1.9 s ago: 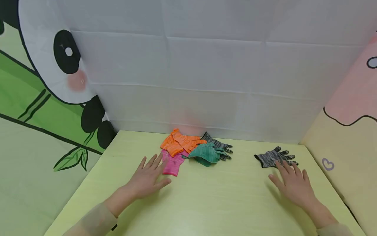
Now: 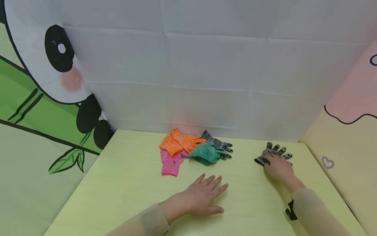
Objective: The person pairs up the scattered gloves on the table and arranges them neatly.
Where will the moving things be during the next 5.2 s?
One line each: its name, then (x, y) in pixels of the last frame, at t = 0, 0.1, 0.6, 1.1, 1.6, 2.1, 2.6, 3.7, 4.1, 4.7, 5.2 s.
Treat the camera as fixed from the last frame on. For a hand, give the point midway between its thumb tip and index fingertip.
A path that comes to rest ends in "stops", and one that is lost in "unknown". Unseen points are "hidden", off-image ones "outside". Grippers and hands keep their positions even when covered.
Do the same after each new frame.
gray and black striped glove: (271, 154) (271, 155) (267, 159) (267, 165) (265, 165) (257, 171) (256, 167) (268, 181) (268, 184) (266, 186) (265, 186)
right hand: (258, 159) (259, 160) (261, 167) (271, 164) (264, 164) (259, 165) (258, 166) (268, 175) (267, 177) (271, 173) (271, 174)

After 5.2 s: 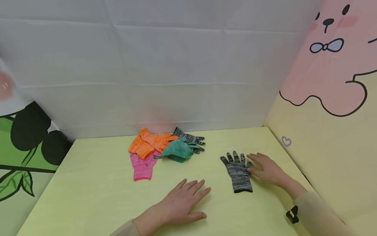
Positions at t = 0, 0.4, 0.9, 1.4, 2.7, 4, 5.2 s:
gray and black striped glove: (188, 138) (188, 138) (188, 138) (188, 138) (187, 136) (196, 122) (202, 157)
right hand: (242, 161) (241, 171) (241, 175) stops

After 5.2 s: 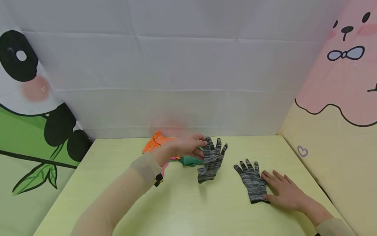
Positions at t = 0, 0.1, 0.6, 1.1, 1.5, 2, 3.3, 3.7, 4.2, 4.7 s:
gray and black striped glove: (212, 161) (216, 168) (222, 189) (218, 191) (220, 191) (220, 187) stops
left hand: (202, 144) (205, 150) (211, 165) (209, 163) (220, 194) (221, 194) (218, 200) (216, 201) (197, 183) (204, 188)

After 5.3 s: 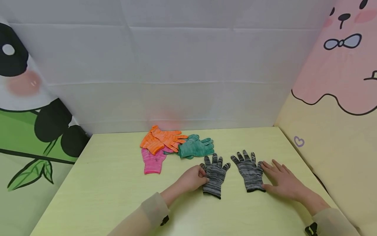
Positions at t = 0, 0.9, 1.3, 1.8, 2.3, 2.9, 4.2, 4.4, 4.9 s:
gray and black striped glove: (215, 176) (217, 178) (221, 174) (232, 170) (242, 170) (250, 170) (254, 173) (254, 172) (251, 170)
left hand: (202, 177) (204, 176) (210, 167) (220, 164) (227, 164) (236, 163) (239, 188) stops
right hand: (255, 174) (254, 174) (254, 174) (255, 174) (255, 174) (265, 168) (262, 168) (261, 164) (253, 160)

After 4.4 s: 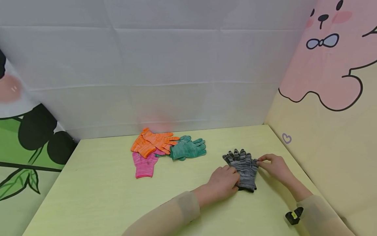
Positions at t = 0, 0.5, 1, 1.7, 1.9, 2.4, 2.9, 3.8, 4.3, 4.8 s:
right hand: (251, 162) (244, 159) (245, 162) (243, 156) (242, 156) (242, 156) (245, 157) (241, 152) (235, 148) (235, 149)

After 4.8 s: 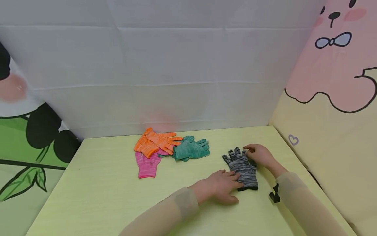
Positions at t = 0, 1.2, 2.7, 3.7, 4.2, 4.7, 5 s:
left hand: (236, 192) (235, 191) (235, 191) (235, 191) (231, 177) (228, 168) (232, 165)
right hand: (239, 150) (237, 145) (245, 151) (245, 175) (245, 175) unknown

